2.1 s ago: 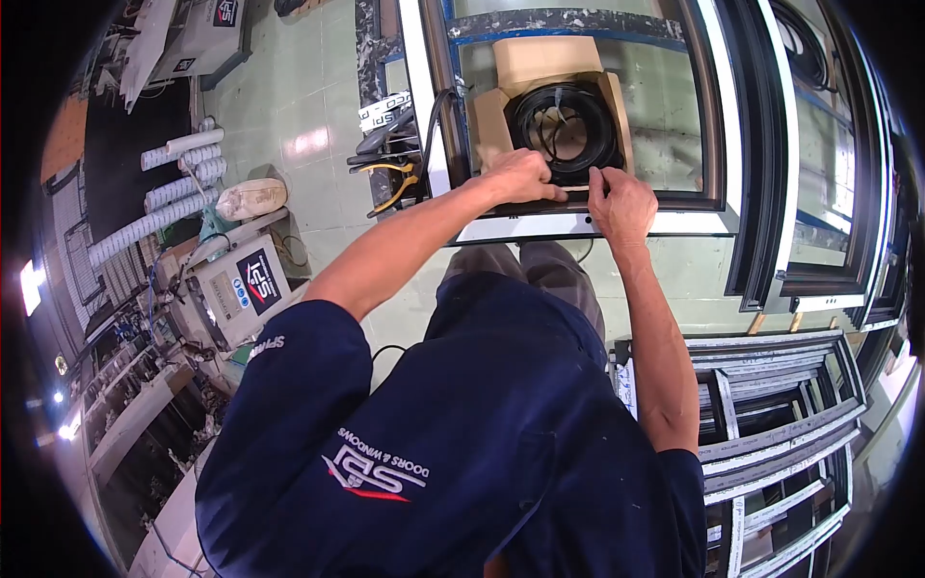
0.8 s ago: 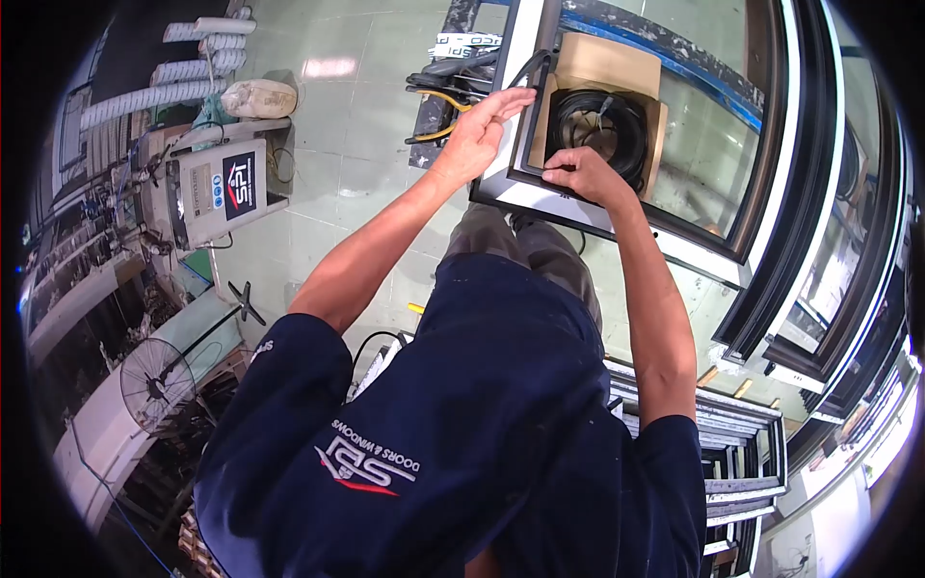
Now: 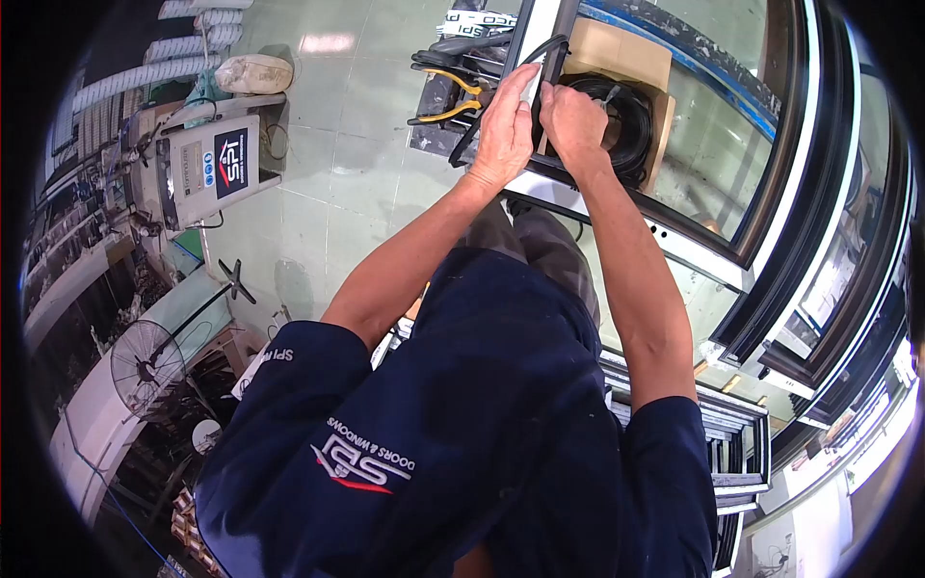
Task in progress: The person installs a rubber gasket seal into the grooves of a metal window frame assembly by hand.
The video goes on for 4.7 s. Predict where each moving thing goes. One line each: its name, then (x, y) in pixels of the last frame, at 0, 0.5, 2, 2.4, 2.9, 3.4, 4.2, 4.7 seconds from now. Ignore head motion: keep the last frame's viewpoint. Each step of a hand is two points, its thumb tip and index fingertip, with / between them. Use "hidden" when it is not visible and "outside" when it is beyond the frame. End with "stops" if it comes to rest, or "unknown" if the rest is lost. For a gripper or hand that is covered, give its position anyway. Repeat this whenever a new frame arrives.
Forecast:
black rubber gasket strip: (541, 53) (549, 48) (545, 49) (546, 48) (545, 48) (550, 46) (525, 64) (498, 138)
left hand: (522, 106)/(534, 69) (522, 109)/(536, 72) (526, 107)/(536, 73) (525, 106)/(535, 73) (525, 107)/(535, 74) (531, 110)/(543, 76) (474, 152)/(490, 139) (447, 186)/(451, 194)
right hand: (544, 85)/(555, 107) (532, 135)/(549, 147) (535, 123)/(549, 137) (539, 166)/(538, 151) (533, 165)/(551, 160) (537, 111)/(552, 128) (548, 155)/(555, 152) (418, 216)/(448, 188)

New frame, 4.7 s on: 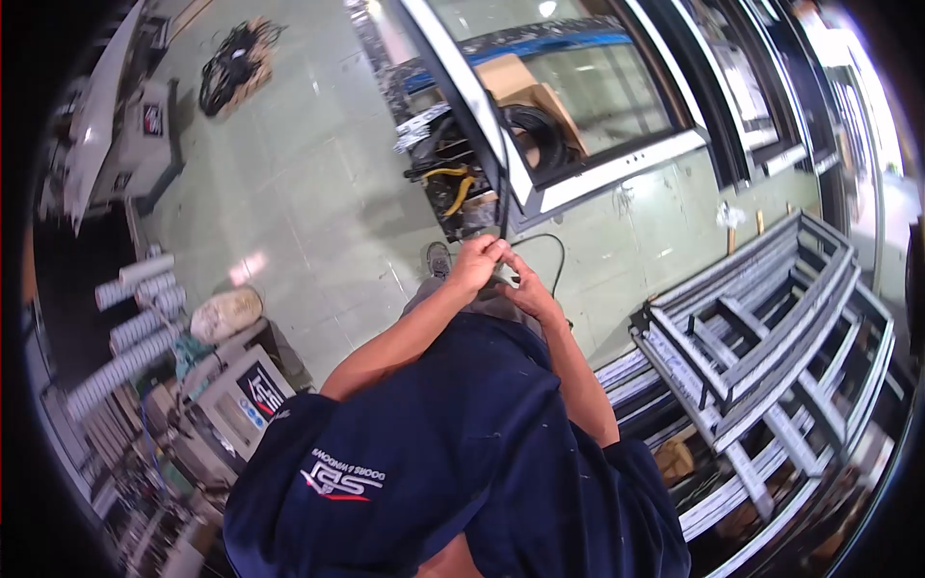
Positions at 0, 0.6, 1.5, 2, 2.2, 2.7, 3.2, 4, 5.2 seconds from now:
black rubber gasket strip: (506, 188) (488, 26) (575, 228) (618, 187) (585, 186) (639, 109) outside outside outside
left hand: (503, 244)/(508, 249) outside (607, 207)/(604, 221) (634, 230)/(624, 237) (608, 245)/(602, 254) outside outside unknown
right hand: (496, 286)/(498, 251) (561, 322)/(553, 326) (546, 273)/(557, 271) (614, 336)/(612, 337) (619, 341)/(620, 338) (623, 386)/(615, 384) (667, 354)/(637, 365) (645, 36)/(657, 55) outside

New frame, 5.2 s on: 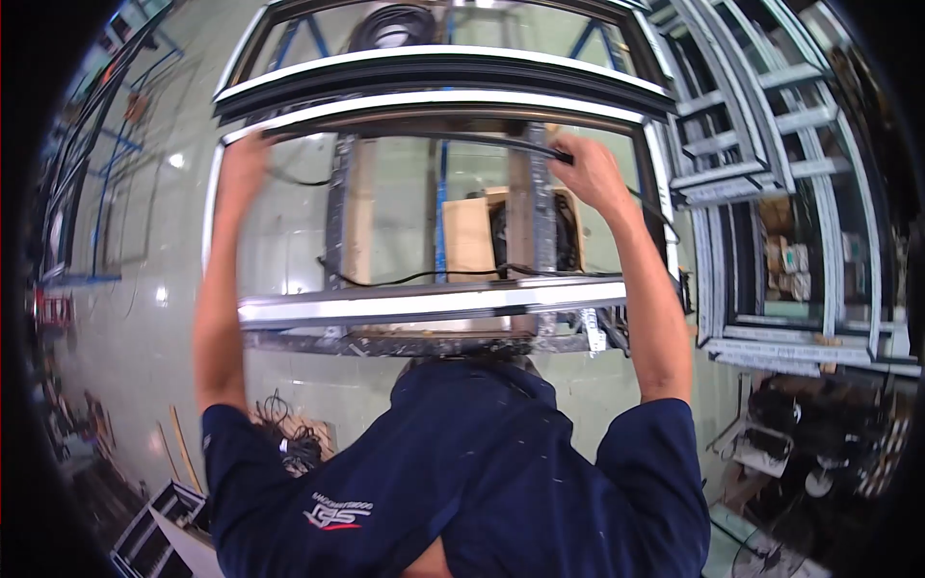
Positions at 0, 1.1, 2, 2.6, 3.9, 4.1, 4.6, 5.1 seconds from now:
black rubber gasket strip: (419, 134) (491, 217) (492, 199) (451, 198) (438, 221) (432, 217) (399, 219) (366, 215)
gray hand roller tool: hidden (625, 321) (657, 277) (632, 261) (606, 272) (553, 273) (560, 274) (506, 278)
left hand: (265, 144)/(270, 135) (524, 274)/(517, 276) (484, 267)/(472, 270) (486, 275)/(478, 273) (478, 282)/(474, 281) (477, 281)/(473, 280) (449, 280)/(437, 282) (349, 284)/(344, 281)
right hand: (557, 163)/(554, 146) (637, 319)/(634, 315) (671, 293)/(671, 301) (652, 273)/(650, 267) (618, 272)/(619, 272) (574, 275)/(576, 274) (573, 277)/(578, 275) (517, 282)/(519, 276)

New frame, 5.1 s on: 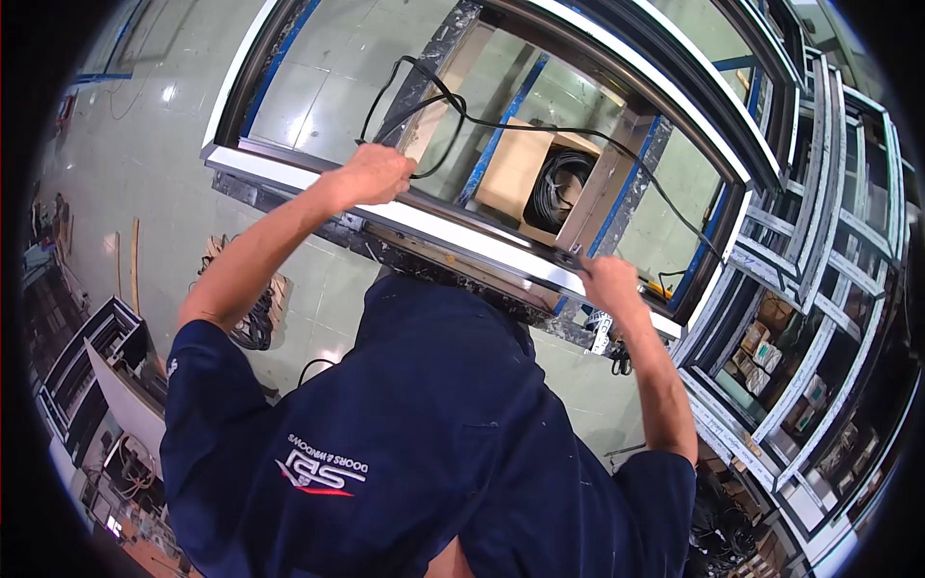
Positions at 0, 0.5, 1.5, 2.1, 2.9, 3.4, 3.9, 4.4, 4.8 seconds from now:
black rubber gasket strip: (462, 116) (448, 119) (429, 104) (411, 97) (417, 98) (424, 96) (438, 103) (473, 112) (488, 120)
gray hand roller tool: (571, 262) (516, 238) (500, 230) (448, 209) (391, 190) (357, 177) (508, 230) (655, 261) (669, 272)
left hand: (402, 186)/(397, 178) (397, 183)/(379, 176) (373, 143)/(368, 139) (351, 161)/(345, 160) (339, 169)/(347, 166) (332, 165)/(350, 152) (359, 166)/(355, 169) (435, 204)/(427, 198) (517, 237)/(506, 225)
right hand: (580, 272)/(583, 265) (529, 249)/(534, 244) (511, 239)/(517, 237) (463, 217)/(473, 218) (405, 201)/(415, 199) (375, 188)/(382, 185) (524, 242)/(527, 241) (645, 279)/(635, 287) (652, 282)/(639, 285)

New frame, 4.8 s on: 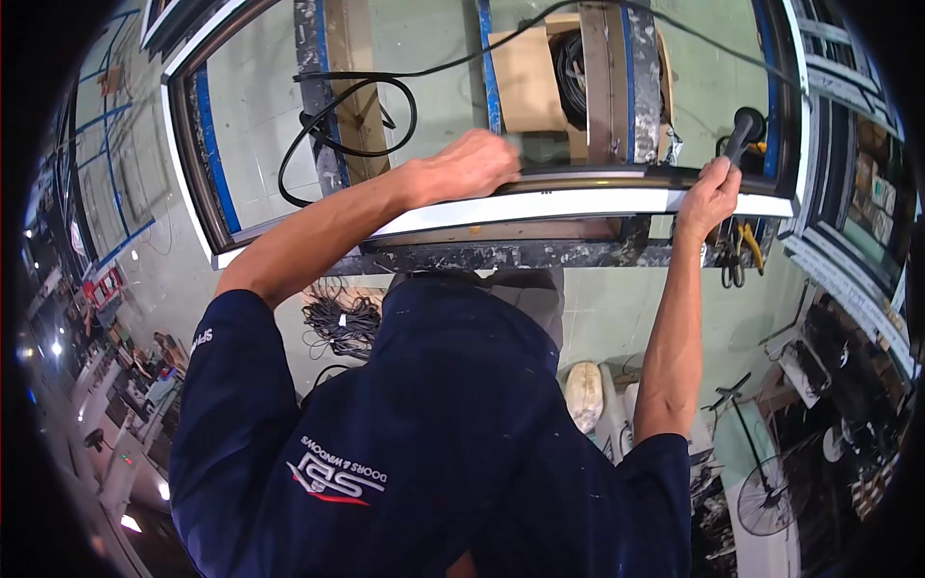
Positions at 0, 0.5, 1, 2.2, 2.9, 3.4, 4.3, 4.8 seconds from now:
black rubber gasket strip: (390, 77) (386, 80) (375, 83) (418, 80) (416, 70) (419, 73) (341, 88) (248, 110)
gray hand roller tool: (741, 136) (740, 138) (730, 136) (742, 137) (743, 132) (743, 132) (583, 124) (361, 263)
left hand: (515, 178)/(495, 170) (496, 185)/(498, 169) (400, 196)/(403, 183) (545, 185)/(556, 162) (467, 185)/(453, 183) (554, 177)/(528, 175) (278, 189)/(259, 203) (213, 243)/(204, 247)
right hand: (724, 159)/(710, 167) (722, 158)/(712, 163) (721, 156)/(705, 164) (720, 157)/(714, 165) (716, 156)/(709, 166) (716, 155)/(709, 164) (590, 154)/(600, 153) (429, 275)/(444, 268)

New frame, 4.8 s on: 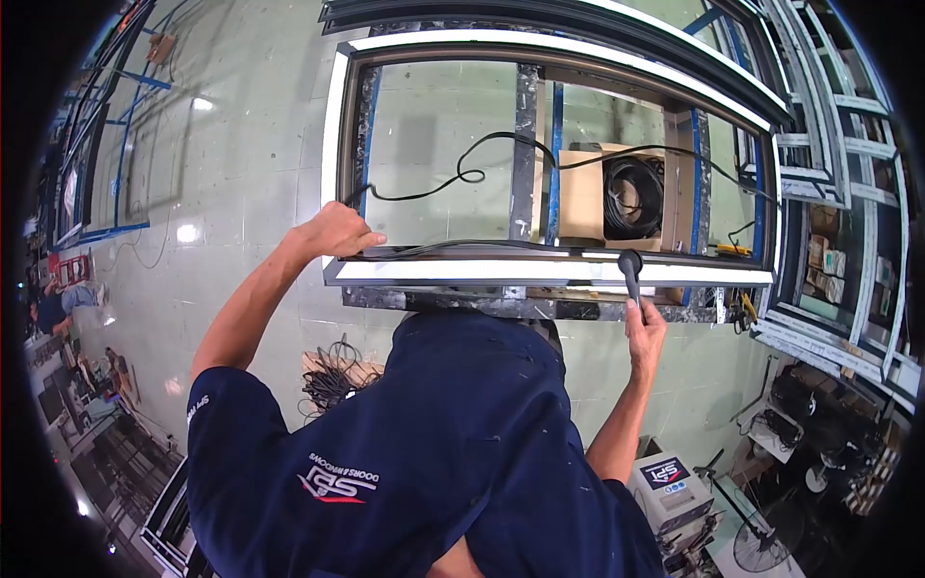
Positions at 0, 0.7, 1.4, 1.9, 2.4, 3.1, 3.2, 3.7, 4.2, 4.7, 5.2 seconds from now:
black rubber gasket strip: (499, 136) (497, 136) (467, 138) (470, 148) (517, 136) (528, 143) (525, 142) (511, 136) (507, 136) (466, 151) (392, 169)
gray hand roller tool: (632, 276) (566, 245) (511, 246) (492, 250) (586, 244) (729, 306) (724, 310) (724, 310) (724, 310) hidden hidden
left hand: (378, 240)/(348, 242) (344, 219)/(335, 216) (368, 239)/(359, 240) (359, 232)/(355, 231) (363, 243)/(356, 248) (367, 236)/(363, 232) (365, 235)/(365, 232) (372, 256)/(366, 256) (335, 225)/(332, 218) (284, 241)/(289, 242) (293, 244)/(293, 239)
right hand: (630, 302)/(627, 302) (581, 255)/(587, 249) (540, 256)/(543, 255) (516, 256)/(530, 254) (588, 253)/(591, 248) (722, 311)/(726, 310) (731, 311)/(732, 308) (742, 304)/(745, 305) (684, 226)/(677, 215) (501, 245)/(500, 240) (377, 243)/(380, 240)

